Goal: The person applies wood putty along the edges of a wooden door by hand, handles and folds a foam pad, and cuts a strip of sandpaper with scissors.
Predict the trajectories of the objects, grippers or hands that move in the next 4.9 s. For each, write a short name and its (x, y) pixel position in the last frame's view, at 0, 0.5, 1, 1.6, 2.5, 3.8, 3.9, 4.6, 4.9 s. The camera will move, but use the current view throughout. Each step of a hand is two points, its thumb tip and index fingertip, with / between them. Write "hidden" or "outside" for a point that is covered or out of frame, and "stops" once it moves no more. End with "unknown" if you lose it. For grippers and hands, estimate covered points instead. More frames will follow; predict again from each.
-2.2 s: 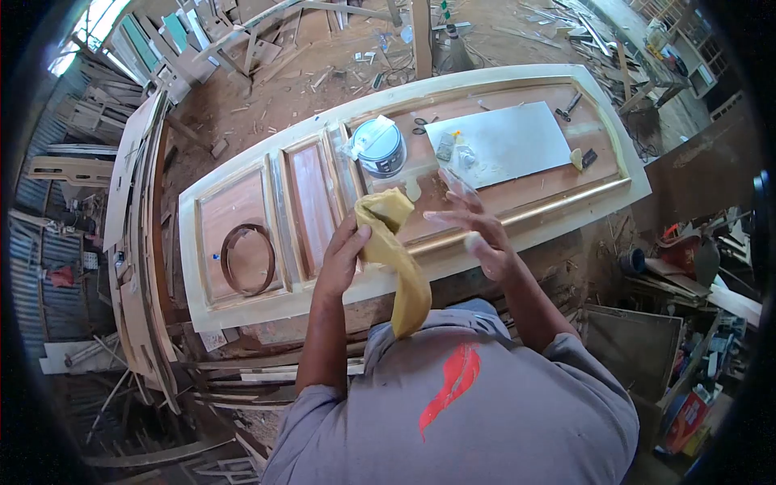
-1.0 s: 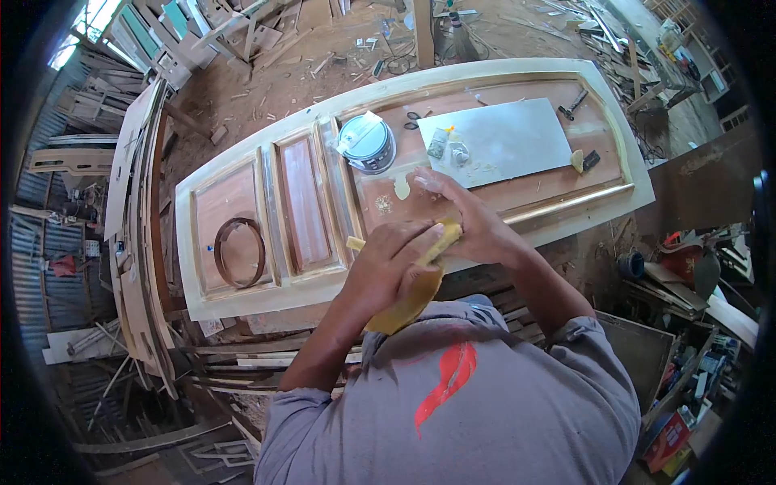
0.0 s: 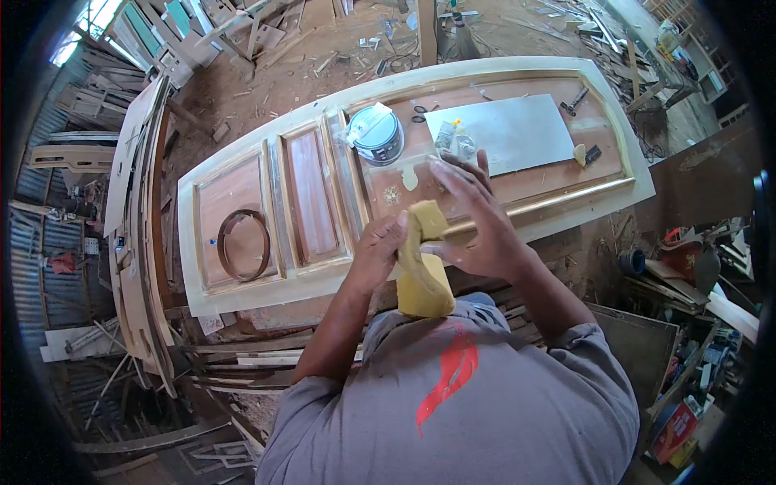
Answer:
yellow foam pad: (421, 267) (428, 274) (432, 262) (405, 238) (408, 261) (408, 251) (401, 251) (402, 277) (392, 268)
left hand: (400, 214)/(424, 218) (427, 230)/(432, 236) (412, 225)/(426, 218) (363, 203)/(378, 190) (400, 218)/(412, 224) (401, 256)/(408, 245) (390, 250)/(391, 241) (384, 229)/(403, 232) (360, 218)/(384, 221)
right hand: (432, 244)/(434, 168) (441, 237)/(431, 183) (439, 227)/(454, 163) (475, 219)/(426, 191) (426, 315)/(434, 273) (548, 206)/(474, 265) (544, 267)/(464, 288) (422, 330)/(423, 290) (427, 332)/(420, 293)

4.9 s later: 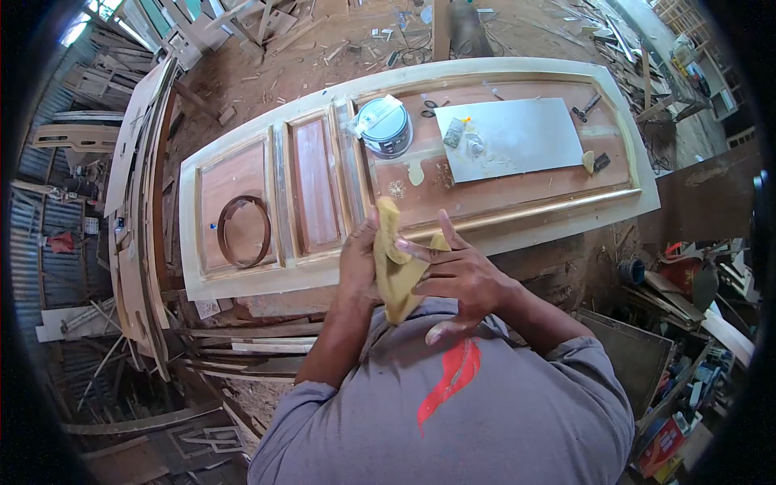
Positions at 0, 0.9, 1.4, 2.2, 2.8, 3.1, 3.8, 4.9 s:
yellow foam pad: (395, 267) (409, 238) (381, 207) (364, 212) (375, 192) (348, 198) (353, 217) (377, 180)
left hand: (365, 214)/(389, 218) (366, 230)/(399, 226) (353, 236)/(386, 219) (345, 218)/(363, 200) (375, 223)/(384, 216) (370, 221)/(379, 208) (351, 229)/(360, 216) (363, 220)/(368, 235)
right hand: (427, 335)/(422, 295) (429, 219)/(432, 194) (402, 228)/(445, 184) (391, 235)/(408, 185) (391, 238)/(396, 182) (383, 263)/(381, 200) (389, 283)/(372, 231) (397, 275)/(384, 248)

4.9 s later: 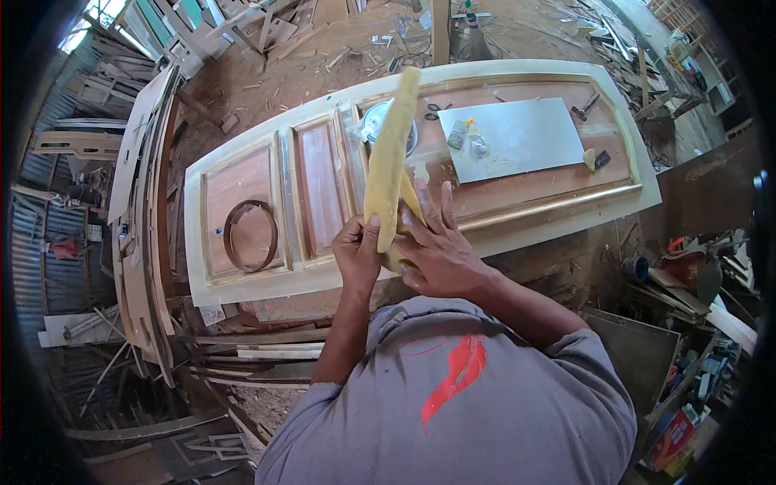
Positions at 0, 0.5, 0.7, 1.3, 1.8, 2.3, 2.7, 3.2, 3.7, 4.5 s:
yellow foam pad: (388, 176) (374, 180) (336, 202) (396, 167) (346, 205) (362, 189) (337, 218) (324, 220) (300, 221) (328, 208)
left hand: (375, 215)/(380, 230) (324, 209)/(341, 195) (328, 211)/(333, 195) (374, 210)/(386, 205) (343, 204)/(360, 192) (378, 213)/(378, 201) (328, 214)/(342, 193) (363, 226)/(366, 198) (321, 216)/(324, 200) (349, 214)/(346, 200)
right hand: (410, 268)/(397, 242) (430, 254)/(392, 224) (435, 243)/(400, 213) (408, 278)/(392, 265) (411, 280)/(395, 272) (406, 275)/(394, 264) (416, 280)/(405, 275) (400, 292)/(389, 275) (421, 283)/(404, 260) (396, 285)/(383, 273)

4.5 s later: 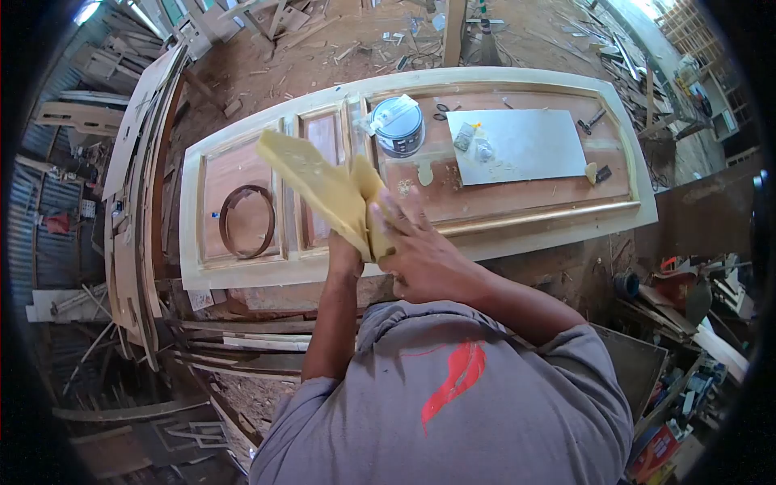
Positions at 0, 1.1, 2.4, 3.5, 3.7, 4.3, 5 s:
yellow foam pad: (337, 196) (335, 207) (386, 180) (364, 206) (354, 206) (230, 202) (337, 203)
left hand: (357, 205)/(354, 190) (361, 215)/(369, 199) (382, 208)/(395, 213) (355, 220)/(369, 228) (338, 223)/(354, 231) (222, 210)/(220, 210) (307, 225)/(310, 219)
right hand: (402, 280)/(389, 267) (409, 278)/(400, 268) (394, 286)/(388, 271) (351, 300)/(352, 289) (331, 288)/(336, 278) (338, 251)/(346, 248) (325, 209)/(345, 200)

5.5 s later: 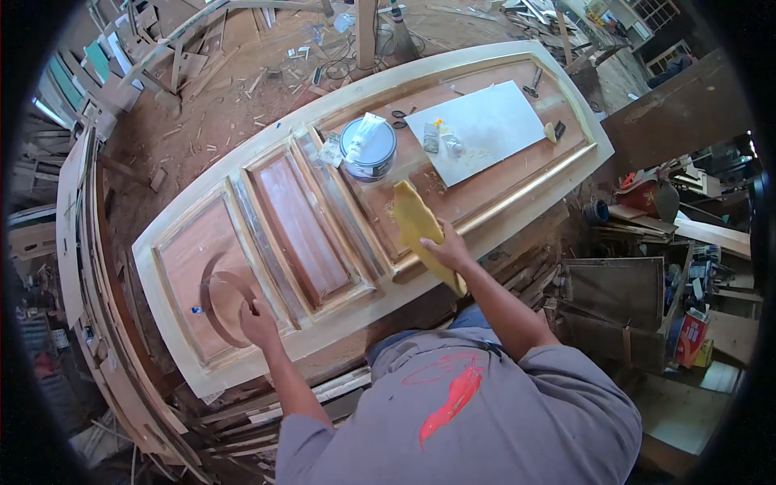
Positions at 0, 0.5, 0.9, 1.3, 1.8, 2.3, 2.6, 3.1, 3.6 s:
yellow foam pad: (422, 230) (442, 223) (429, 242) (404, 235) stops
brown sandpaper strip: (228, 301) (297, 345) (350, 368) (404, 346) (428, 304) (430, 318) (467, 288) (447, 309) (433, 320)
black-handled scissors: (404, 116) (404, 116) (404, 116) (397, 117) (377, 102) (456, 172) (467, 245) (456, 264) (491, 252)
left hand: (257, 302)/(249, 302) (334, 344)/(326, 350) (389, 358)/(371, 366) (433, 352)/(420, 353) (448, 306)/(440, 307) (438, 312)/(428, 311) (500, 301)/(487, 293) (484, 327)/(461, 310) (456, 340)/(439, 333)
right hand: (423, 241)/(439, 221) (446, 196)/(433, 186) (423, 212)/(409, 205) (403, 118)/(400, 107) (378, 102)/(375, 98) (471, 176)/(457, 174) (484, 256)/(474, 262) (463, 291)/(462, 285) (483, 292)/(474, 294)

